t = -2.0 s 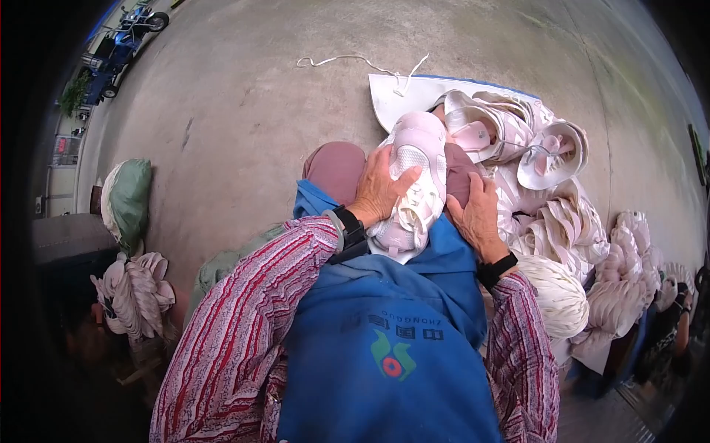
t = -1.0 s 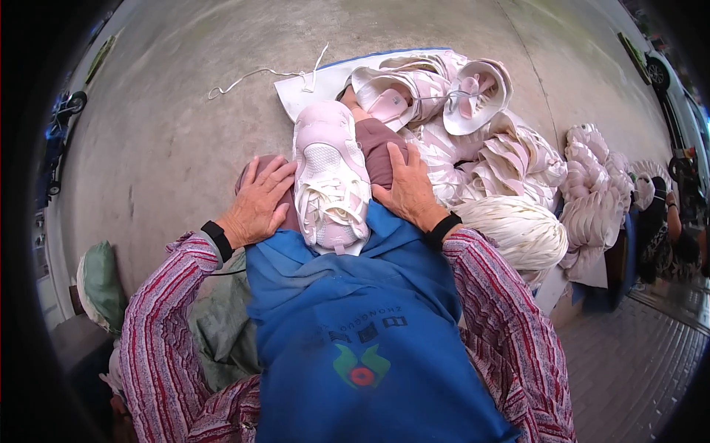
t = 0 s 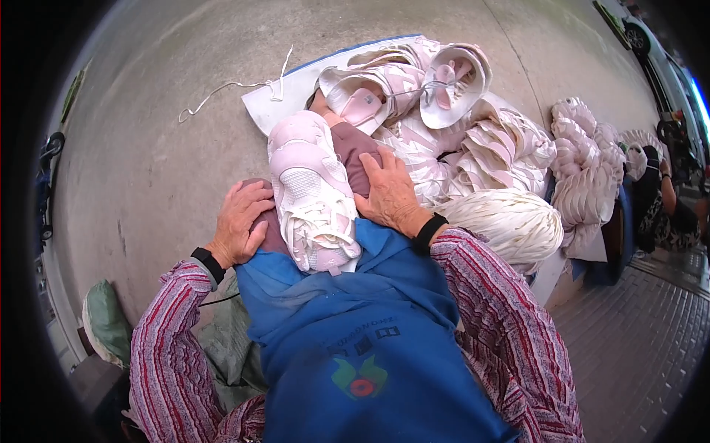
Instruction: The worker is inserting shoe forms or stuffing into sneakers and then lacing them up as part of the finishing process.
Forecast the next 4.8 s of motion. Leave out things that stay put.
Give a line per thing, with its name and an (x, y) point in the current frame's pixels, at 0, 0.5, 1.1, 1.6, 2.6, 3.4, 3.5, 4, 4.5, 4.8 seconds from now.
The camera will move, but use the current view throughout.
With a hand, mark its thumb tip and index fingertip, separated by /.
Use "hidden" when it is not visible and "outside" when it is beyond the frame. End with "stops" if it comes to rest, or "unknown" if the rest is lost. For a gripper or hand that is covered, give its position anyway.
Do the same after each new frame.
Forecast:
left hand: (263, 227)/(271, 204) (259, 225)/(261, 207) (248, 213)/(253, 200) unknown
right hand: (359, 194)/(367, 155) (347, 195)/(357, 159) (334, 195)/(344, 159) stops

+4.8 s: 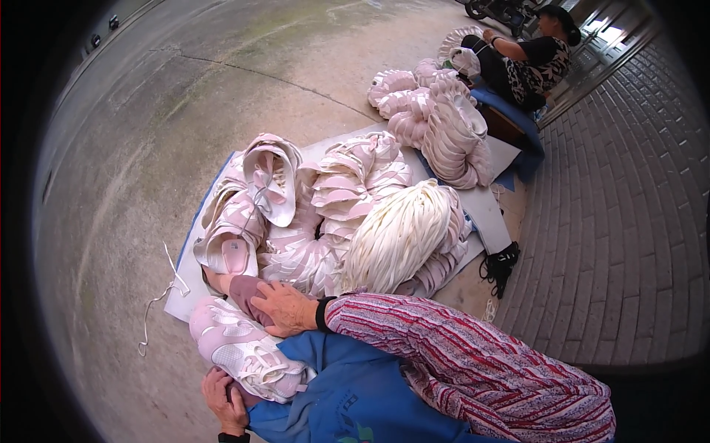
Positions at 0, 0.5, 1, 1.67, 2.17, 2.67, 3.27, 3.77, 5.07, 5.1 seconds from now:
left hand: (236, 391)/(230, 382) (235, 390)/(230, 382) (235, 391)/(230, 382) (235, 390)/(231, 382) (237, 391)/(231, 382) (236, 391)/(231, 382) (235, 389)/(229, 380) (237, 418)/(233, 419) unknown

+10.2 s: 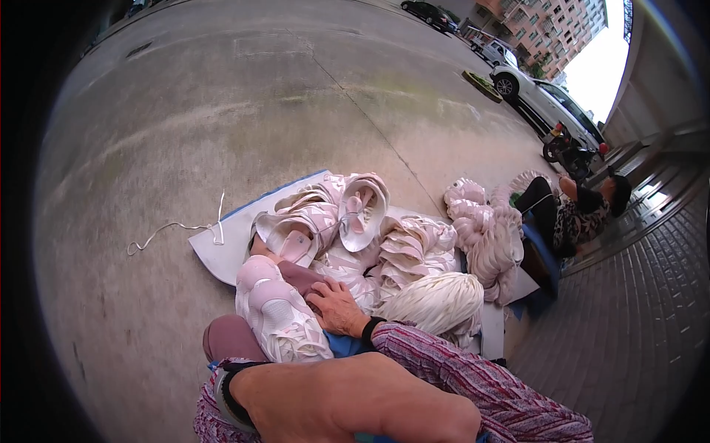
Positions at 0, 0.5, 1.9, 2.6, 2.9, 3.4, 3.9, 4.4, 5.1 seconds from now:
left hand: outside outside (263, 373)/(255, 356) (258, 368)/(257, 359) (260, 366)/(254, 356) (255, 366)/(252, 357) stops

